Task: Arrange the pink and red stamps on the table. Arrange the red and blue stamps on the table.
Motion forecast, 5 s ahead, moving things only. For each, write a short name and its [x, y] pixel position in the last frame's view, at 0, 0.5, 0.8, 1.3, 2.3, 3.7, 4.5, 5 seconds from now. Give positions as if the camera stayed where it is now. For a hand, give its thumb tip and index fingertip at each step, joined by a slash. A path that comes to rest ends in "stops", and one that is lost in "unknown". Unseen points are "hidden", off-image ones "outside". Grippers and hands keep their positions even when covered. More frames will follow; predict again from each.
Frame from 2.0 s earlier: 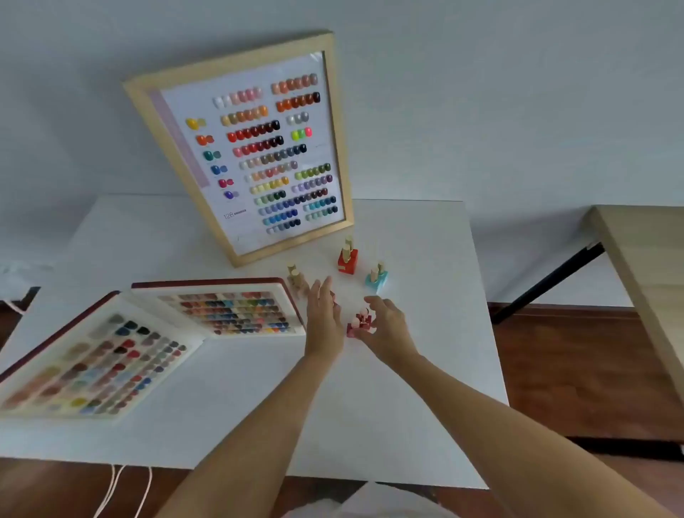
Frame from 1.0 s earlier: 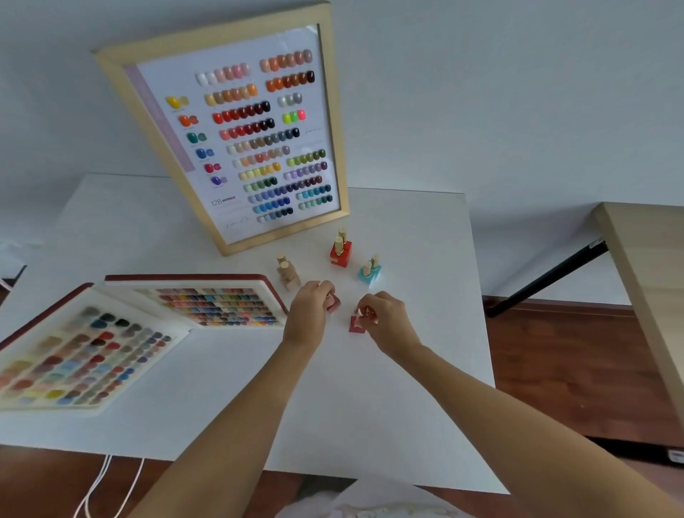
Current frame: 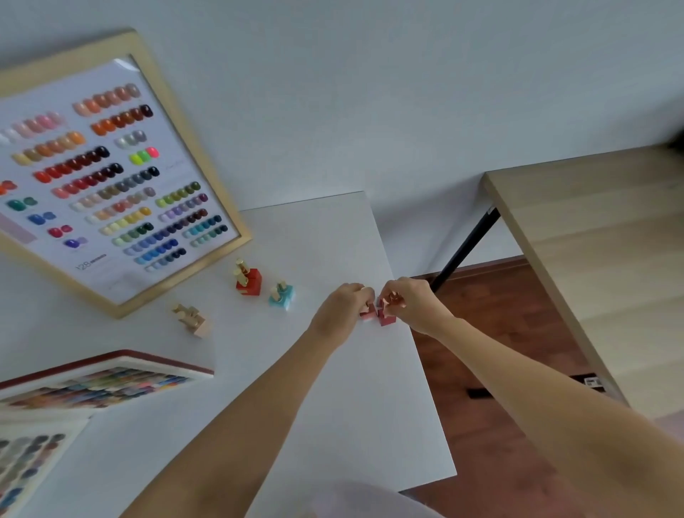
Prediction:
pair of bright red nail polish bottles (stamps): [248, 280] [248, 280] [248, 280] [248, 280] [252, 281] [344, 322] [337, 321] [337, 321]
pair of light blue nail polish bottles (stamps): [282, 296] [282, 296] [282, 296] [282, 296] [281, 301] [369, 344] stops
left hand: [364, 306]/[366, 305] [368, 312]/[374, 287] [349, 312]/[357, 273] [238, 291]/[221, 259] [244, 276]/[243, 261] [329, 311]/[343, 305] [284, 312]/[275, 287] [202, 317]/[166, 317]
right hand: [388, 311]/[383, 304] [385, 323]/[385, 284] [381, 330]/[385, 273] [299, 302]/[301, 271] [281, 295]/[276, 291] [371, 343]/[365, 335] [333, 299]/[332, 292] [221, 277]/[214, 279]

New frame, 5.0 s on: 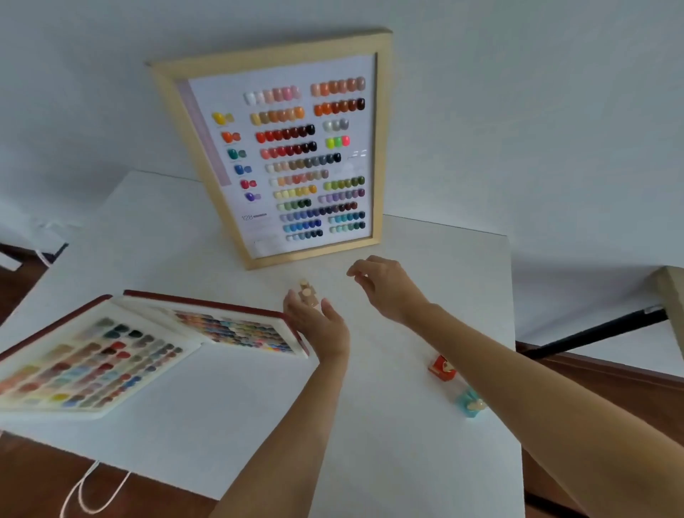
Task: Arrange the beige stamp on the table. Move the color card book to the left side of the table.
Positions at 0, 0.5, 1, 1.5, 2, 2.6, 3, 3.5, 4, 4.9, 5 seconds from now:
beige nail polish bottle (stamp): [308, 298] [302, 305] [302, 304] [373, 337] [419, 385] [425, 391] [423, 396] stops
beige nail polish bottle (stamp): [307, 289] [307, 289] [320, 289] [409, 328] [438, 388] stops
open color card book with red cover: [155, 336] [155, 336] [155, 336] [155, 336] [155, 336] [155, 336] [155, 336] [155, 336] [155, 336] [103, 308] [88, 298]
left hand: [324, 302]/[295, 289] [304, 305]/[297, 298] [306, 303]/[299, 296] [378, 337]/[378, 336] [422, 393]/[424, 388] [430, 401]/[430, 388] [415, 398]/[412, 370] [227, 405]/[212, 382] outside outside outside
right hand: [359, 274]/[351, 273] [322, 273]/[305, 268] [323, 280]/[315, 278] [426, 315]/[416, 310] [462, 392]/[449, 386] [453, 388]/[444, 384] [458, 385]/[452, 370] [328, 362]/[317, 319] [270, 343]/[254, 303] [191, 318]/[168, 285] [170, 311]/[143, 280]

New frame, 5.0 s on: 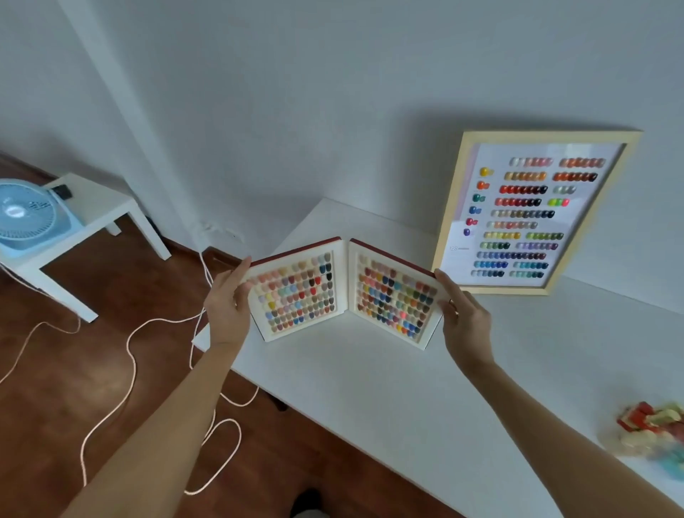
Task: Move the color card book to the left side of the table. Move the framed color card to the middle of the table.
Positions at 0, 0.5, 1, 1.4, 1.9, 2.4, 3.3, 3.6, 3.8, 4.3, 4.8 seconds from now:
open color card book with red cover: [347, 283] [304, 250] [301, 246] [294, 250] stops
left hand: [244, 282]/[248, 259] [210, 243]/[211, 224] [211, 240]/[210, 219] [226, 236]/[219, 213] [349, 218]/[344, 191] [465, 232]/[459, 207] [457, 221]/[446, 193] [455, 219]/[447, 192] [453, 215]/[446, 187] [461, 200]/[458, 175] [461, 198]/[458, 174]
right hand: [442, 302]/[438, 274] [369, 269]/[363, 239] [360, 267]/[360, 237] [363, 271]/[370, 236] [451, 283]/[462, 247] [581, 289]/[595, 256] [586, 235]/[601, 219] [581, 231]/[579, 227] [583, 233]/[583, 230] [595, 240]/[597, 237] [593, 236]/[596, 234]

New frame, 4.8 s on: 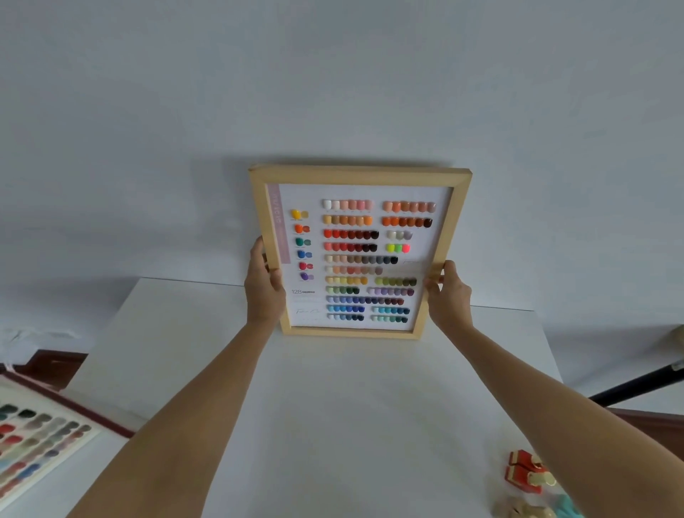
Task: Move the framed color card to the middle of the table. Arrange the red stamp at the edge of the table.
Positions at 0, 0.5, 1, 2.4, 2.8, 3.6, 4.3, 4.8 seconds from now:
pair of dark pink nail polish bottles (stamps): [592, 491] [592, 491] [592, 491] [592, 491] [592, 491] [598, 486] [590, 437] [549, 350]
pair of bright red nail polish bottles (stamps): [526, 471] [526, 471] [526, 471] [526, 471] [526, 471] [532, 476] [520, 431] [517, 351]
wood-framed color card: [356, 254] [355, 255] [355, 255] [335, 252] stops
left hand: [281, 266]/[267, 238] [282, 264]/[267, 236] [281, 267]/[267, 236] [392, 343]/[379, 311] [514, 446]/[507, 407] [548, 495]/[564, 478] [528, 433]/[527, 423] [519, 349]/[520, 342]
right hand: [431, 276]/[434, 271] [431, 278]/[434, 272] [429, 280]/[435, 273] [575, 364]/[579, 351] [668, 455]/[657, 446] [605, 497]/[591, 475] [599, 440]/[587, 428] [558, 354]/[551, 347]

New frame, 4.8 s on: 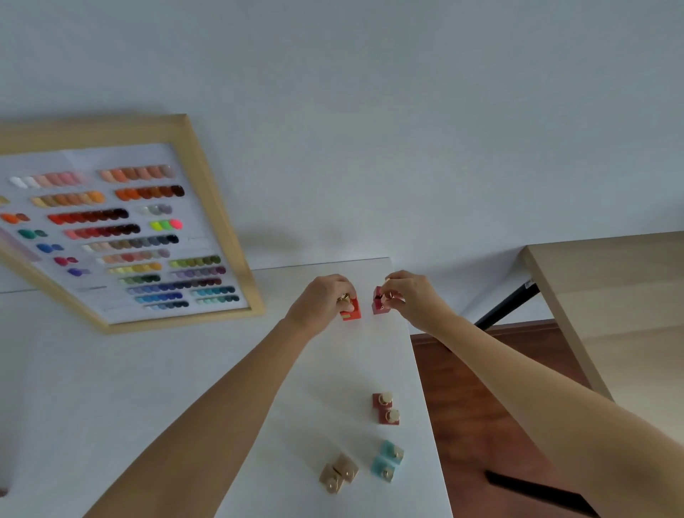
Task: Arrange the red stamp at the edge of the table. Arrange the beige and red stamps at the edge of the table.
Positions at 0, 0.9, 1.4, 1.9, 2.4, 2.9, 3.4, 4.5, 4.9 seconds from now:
pair of dark pink nail polish bottles (stamps): [382, 300] [376, 289] [375, 282] [384, 260] stops
pair of brownish-red nail polish bottles (stamps): [386, 408] [386, 408] [386, 408] [386, 408] [386, 408] [386, 408] [386, 408] [376, 365] [359, 311]
pair of bright red nail polish bottles (stamps): [351, 307] [349, 289] [356, 281] [366, 261] stops
beige nail polish bottle (stamp): [331, 480] [331, 480] [331, 480] [331, 480] [331, 480] [331, 480] [331, 480] [313, 392] [323, 319]
beige nail polish bottle (stamp): [345, 468] [345, 468] [345, 468] [345, 468] [345, 468] [345, 468] [345, 468] [312, 377] [320, 307]
left hand: [349, 305]/[351, 298] [350, 309]/[329, 263] [356, 292]/[354, 277] [365, 272]/[363, 268] [365, 274]/[363, 274] [351, 337]/[346, 317] [310, 480]/[343, 434] [324, 409]/[321, 389] [332, 334]/[325, 313]
right hand: [390, 302]/[384, 297] [378, 308]/[391, 269] [378, 293]/[374, 280] [390, 272]/[383, 270] [389, 272]/[388, 271] [402, 322]/[404, 302] [417, 416]/[405, 383] [372, 383]/[369, 371] [356, 327]/[356, 313]

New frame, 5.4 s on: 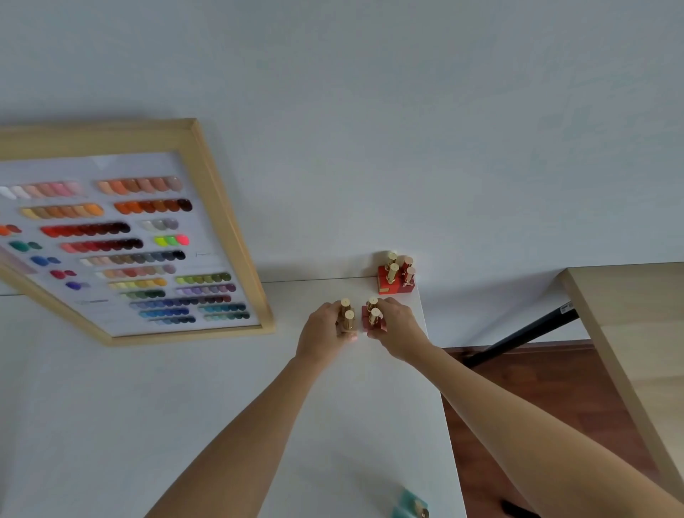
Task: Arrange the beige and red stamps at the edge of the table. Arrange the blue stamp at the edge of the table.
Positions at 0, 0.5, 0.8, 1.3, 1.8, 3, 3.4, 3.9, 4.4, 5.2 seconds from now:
pair of brownish-red nail polish bottles (stamps): [373, 316] [371, 316] [371, 315] [373, 292] [373, 288] [373, 277] stops
beige nail polish bottle (stamp): [348, 323] [350, 320] [349, 317] [356, 295] [356, 294] [356, 282] stops
beige nail polish bottle (stamp): [345, 310] [348, 307] [349, 304] [354, 280] [354, 279] [353, 268] stops
left hand: [354, 338]/[347, 317] [345, 333]/[335, 296] [347, 327]/[347, 298] [354, 306]/[351, 278] [374, 304]/[355, 283] [360, 294]/[356, 278] [359, 298]/[357, 282] [375, 290]/[357, 281] [365, 302]/[349, 288] outside
right hand: [371, 332]/[371, 316] [382, 337]/[395, 311] [373, 330]/[373, 304] [375, 307]/[380, 284] [386, 301]/[419, 277] [378, 278]/[379, 276] [384, 286]/[375, 276] [407, 294]/[418, 271] [410, 299]/[418, 278] outside/[420, 511]

